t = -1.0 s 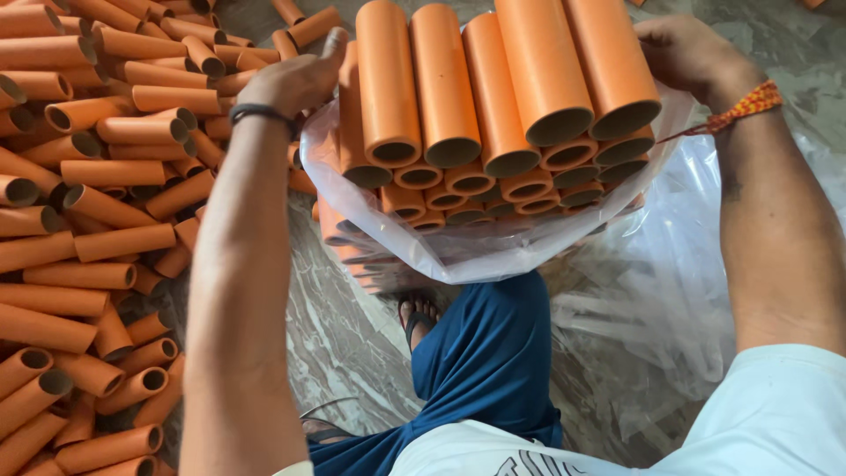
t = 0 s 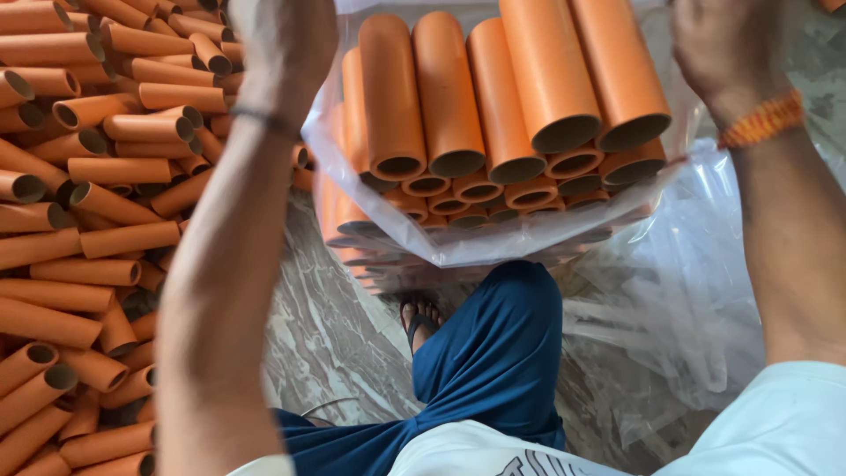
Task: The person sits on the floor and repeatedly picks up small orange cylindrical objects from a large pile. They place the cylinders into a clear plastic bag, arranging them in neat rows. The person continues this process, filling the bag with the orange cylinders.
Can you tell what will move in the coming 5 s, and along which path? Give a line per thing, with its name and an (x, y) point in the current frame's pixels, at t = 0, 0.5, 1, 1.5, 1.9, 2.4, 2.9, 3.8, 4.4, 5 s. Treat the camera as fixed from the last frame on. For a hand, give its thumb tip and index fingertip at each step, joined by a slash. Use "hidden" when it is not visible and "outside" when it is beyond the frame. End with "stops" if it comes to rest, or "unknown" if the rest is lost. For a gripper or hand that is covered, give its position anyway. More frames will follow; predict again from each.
clear plastic bag of orange tubes: (489, 185) (504, 168) (500, 158) (519, 157) (530, 139) (537, 139) (461, 139) (496, 160) stops
orange tube: (549, 73) (549, 73) (549, 73) (579, 71) (584, 72) (584, 72) (584, 72) hidden hidden hidden
orange tube: (620, 69) (620, 69) (620, 69) (650, 56) (630, 96) (630, 96) (653, 44) hidden hidden hidden
left hand: (314, 20)/(294, 11) (285, 115)/(285, 98) (286, 106)/(277, 96) (327, 72)/(321, 46) (294, 24)/(295, 19) (285, 2)/(277, 17) (691, 124)/(686, 64) (638, 173)/(651, 129) (208, 381)/(191, 375) (308, 404)/(293, 384)
right hand: (696, 5)/(705, 12) (763, 83)/(758, 79) (787, 61)/(789, 41) (609, 127)/(627, 66) (349, 133)/(325, 75) (368, 128)/(354, 86) (741, 112)/(738, 110) (703, 196)/(706, 186) (323, 435)/(274, 429) (286, 261)/(266, 221)

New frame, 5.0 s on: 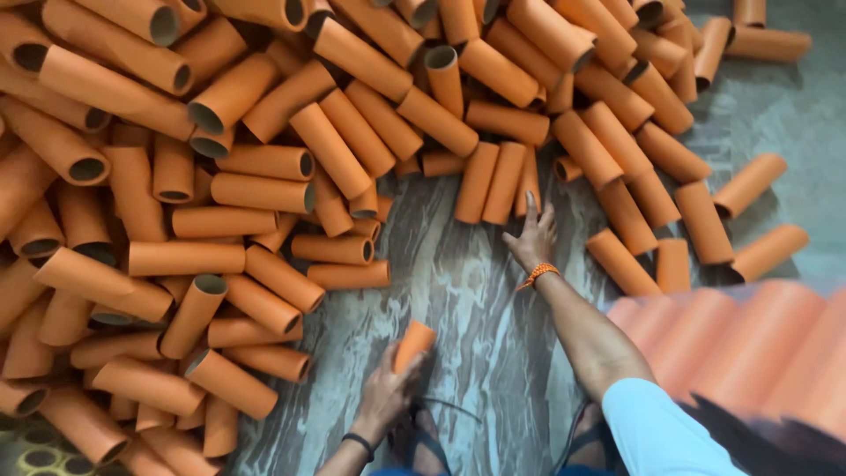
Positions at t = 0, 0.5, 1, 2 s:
orange tube: (414, 346) (409, 307) (357, 159) (386, 262)
orange tube: (504, 182) (532, 225) (502, 178) (413, 120)
orange tube: (527, 181) (502, 240) (477, 196) (390, 152)
left hand: (415, 375)/(423, 349) (391, 341)/(396, 308) (356, 201)/(363, 193) (379, 290)/(388, 280)
right hand: (505, 237)/(532, 195) (541, 258)/(518, 250) (508, 216)/(480, 212) (434, 153)/(413, 160)

